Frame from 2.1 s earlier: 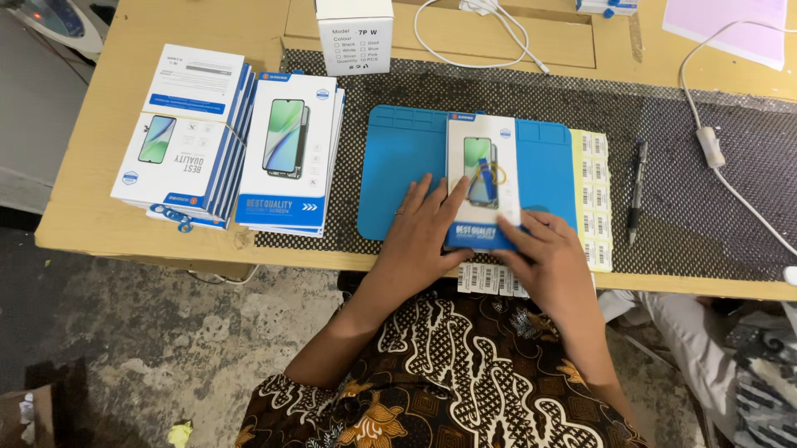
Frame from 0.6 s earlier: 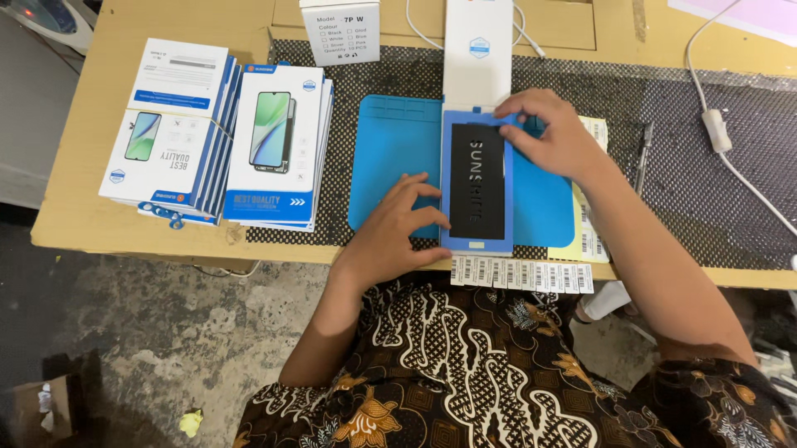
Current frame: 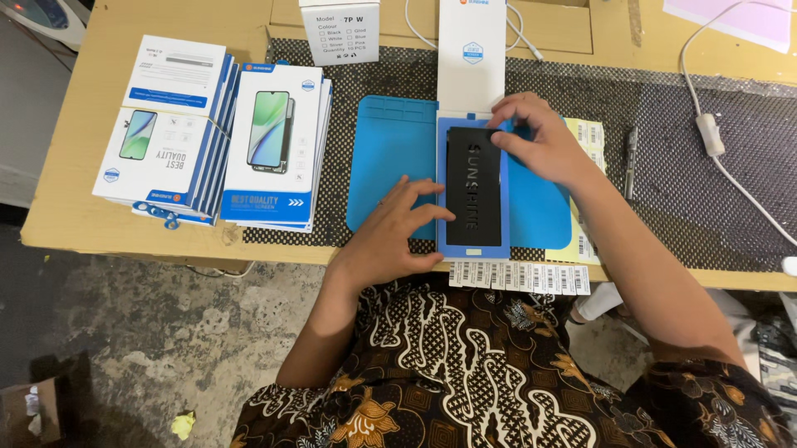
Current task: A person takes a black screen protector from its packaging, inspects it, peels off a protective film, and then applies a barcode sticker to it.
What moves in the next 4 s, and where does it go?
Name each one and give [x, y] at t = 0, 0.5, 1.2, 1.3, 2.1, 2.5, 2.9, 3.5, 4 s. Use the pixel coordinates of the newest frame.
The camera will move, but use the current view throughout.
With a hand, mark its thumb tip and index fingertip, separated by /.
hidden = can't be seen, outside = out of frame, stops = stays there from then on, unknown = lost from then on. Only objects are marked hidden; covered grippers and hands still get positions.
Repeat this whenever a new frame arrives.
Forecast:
black Sunshine insert card: [473, 187] [481, 134] [475, 64] stops
small white paper label: hidden hidden [472, 153] [472, 152] [487, 95] [489, 89] [480, 76] stops
right hand: [493, 140]/[493, 125] [513, 91]/[513, 73] [489, 91]/[487, 81] [481, 147]/[480, 126] [512, 95]/[514, 80] [497, 125]/[492, 116] [496, 124]/[489, 110] [492, 127]/[487, 125] [491, 130]/[489, 129]

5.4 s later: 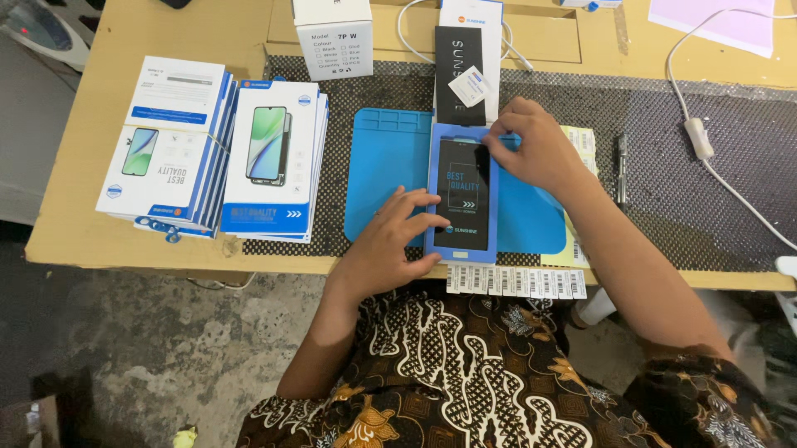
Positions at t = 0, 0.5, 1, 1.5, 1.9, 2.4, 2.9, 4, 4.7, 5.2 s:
black phone screen panel: [462, 194] [462, 194] [467, 187] [493, 171] [493, 178] [497, 179] [491, 180] [473, 182] [489, 178] [483, 190]
clear printed protective film: hidden hidden hidden hidden hidden hidden [494, 177] [510, 234] [494, 237] [478, 245]
left hand: [441, 254]/[447, 226] [442, 254]/[446, 226] [440, 253]/[439, 200] [457, 246]/[425, 167] [471, 256]/[483, 240] [458, 242]/[475, 222] [465, 248]/[474, 232] [449, 238]/[443, 241] [438, 219]/[428, 172] [418, 218]/[413, 177]
right hand: [488, 140]/[494, 139] [492, 138]/[495, 145] [502, 121]/[496, 128] [529, 112]/[523, 110] [541, 122]/[537, 118] [562, 139]/[561, 131] [550, 131]/[555, 141] [575, 235]/[566, 231] [567, 244]/[564, 240] [544, 254]/[545, 247]

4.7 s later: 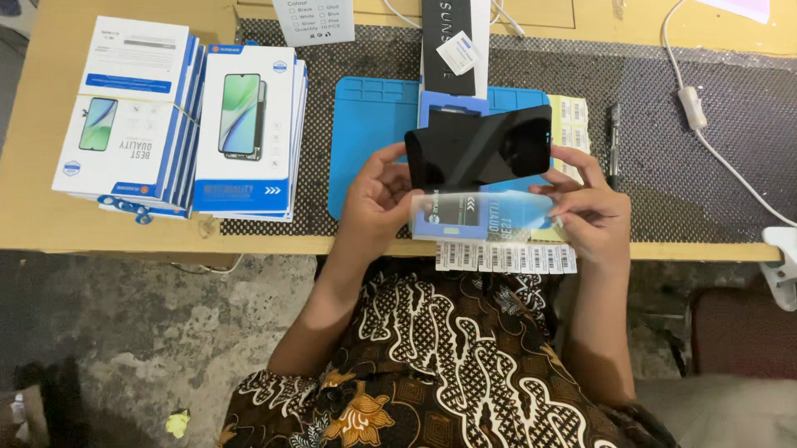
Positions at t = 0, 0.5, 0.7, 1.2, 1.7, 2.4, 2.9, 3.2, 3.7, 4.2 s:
black phone screen panel: [478, 148] [471, 163] stops
clear printed protective film: [483, 212] [467, 220] [467, 221] [466, 222] [465, 217] [467, 217] [473, 212] stops
left hand: [426, 193]/[415, 144] [405, 193]/[399, 150] [403, 195]/[397, 154] [399, 193]/[397, 153] [404, 192]/[400, 152] [405, 195]/[404, 156] [407, 196]/[407, 155] stops
right hand: [558, 217]/[554, 213] [534, 228]/[536, 221] [536, 228]/[538, 223] [535, 229]/[539, 225] [535, 229]/[539, 225] [538, 222]/[539, 217] [539, 217]/[541, 213] stops

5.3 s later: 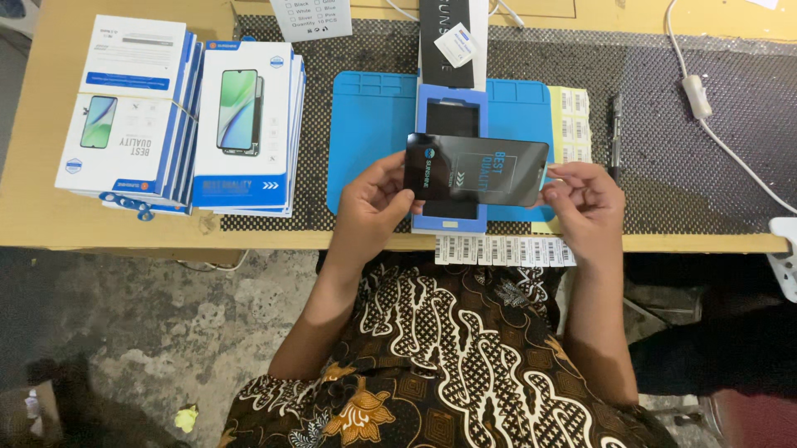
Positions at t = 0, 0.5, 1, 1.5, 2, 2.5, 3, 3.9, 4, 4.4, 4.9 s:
black phone screen panel: [476, 169] [475, 176] [471, 177] [471, 182] [469, 199] [474, 200] [485, 200] [479, 204] stops
clear printed protective film: [478, 172] [477, 177] [474, 179] [475, 184] [473, 199] [479, 199] [488, 199] [483, 195] [483, 195] [484, 196] [491, 201]
left hand: [411, 194]/[414, 152] [405, 193]/[412, 154] [405, 192]/[410, 157] [410, 194]/[413, 163] [406, 177]/[420, 171] [415, 182]/[428, 172] [421, 186]/[433, 174] [416, 181]/[425, 168] [415, 180]/[424, 166] [421, 183]/[429, 167] [426, 188]/[434, 171]
right hand: [546, 190]/[556, 168] [539, 196]/[544, 189] [533, 197]/[534, 194] [533, 196]/[534, 196] [535, 202]/[536, 204] [545, 197]/[547, 198] [556, 189]/[560, 191] [555, 189]/[560, 192] [555, 190]/[560, 193] [555, 191]/[558, 193] [563, 192]/[566, 195]

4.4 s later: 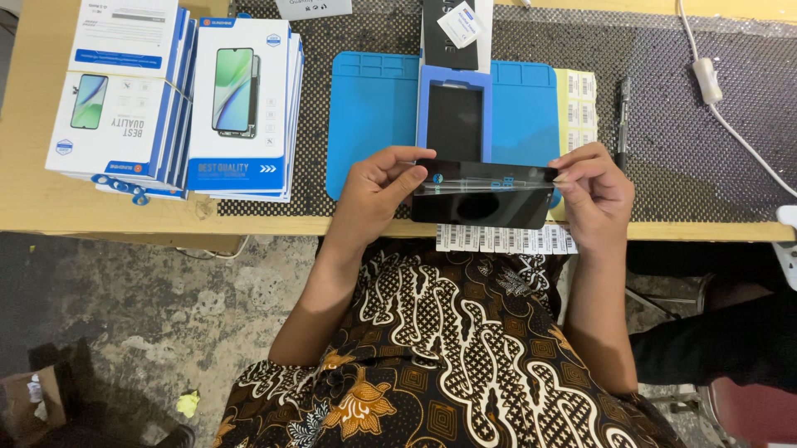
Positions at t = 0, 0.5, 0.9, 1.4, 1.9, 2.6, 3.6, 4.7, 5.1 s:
black phone screen panel: [482, 194] [482, 195] [482, 191] [472, 150] [467, 123] [464, 120] [490, 134] [443, 132] [443, 136]
clear printed protective film: [487, 183] [494, 189] [491, 189] [475, 150] hidden hidden hidden hidden hidden
left hand: [422, 170]/[431, 153] [427, 174]/[436, 158] [423, 172]/[430, 156] [408, 159]/[410, 145] [412, 172]/[415, 135] [412, 178]/[413, 141] [454, 204]/[440, 136] [426, 181]/[444, 144] [420, 183]/[433, 142]
right hand: [559, 179]/[563, 181] [568, 179]/[571, 183] [560, 194]/[566, 195] [635, 183]/[636, 187] [445, 248]/[443, 155] [539, 186]/[548, 120] [484, 202]/[482, 180] [446, 198]/[446, 158] [460, 181]/[459, 148]

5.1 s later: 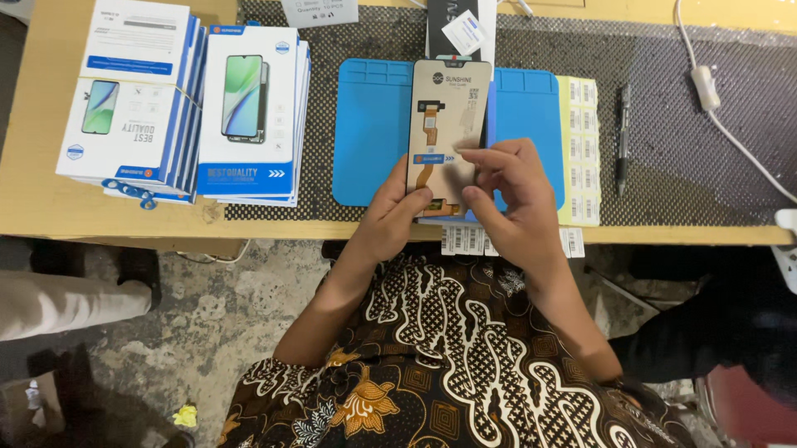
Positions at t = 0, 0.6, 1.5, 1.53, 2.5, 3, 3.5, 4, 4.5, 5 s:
left hand: [425, 185]/[438, 144] [428, 184]/[447, 145] [433, 180]/[448, 139] [433, 181]/[449, 140] [434, 188]/[452, 150] [436, 186]/[453, 147] [431, 193]/[442, 156] [442, 185]/[457, 140] [430, 188]/[438, 149] [426, 187]/[442, 160]
right hand: [466, 183]/[465, 150] [476, 181]/[475, 159] [469, 182]/[469, 164] [470, 180]/[470, 162] [461, 173]/[466, 162] [451, 176]/[464, 171] [464, 166]/[476, 162] [452, 162]/[462, 163] [448, 164]/[451, 165] [435, 180]/[444, 181]

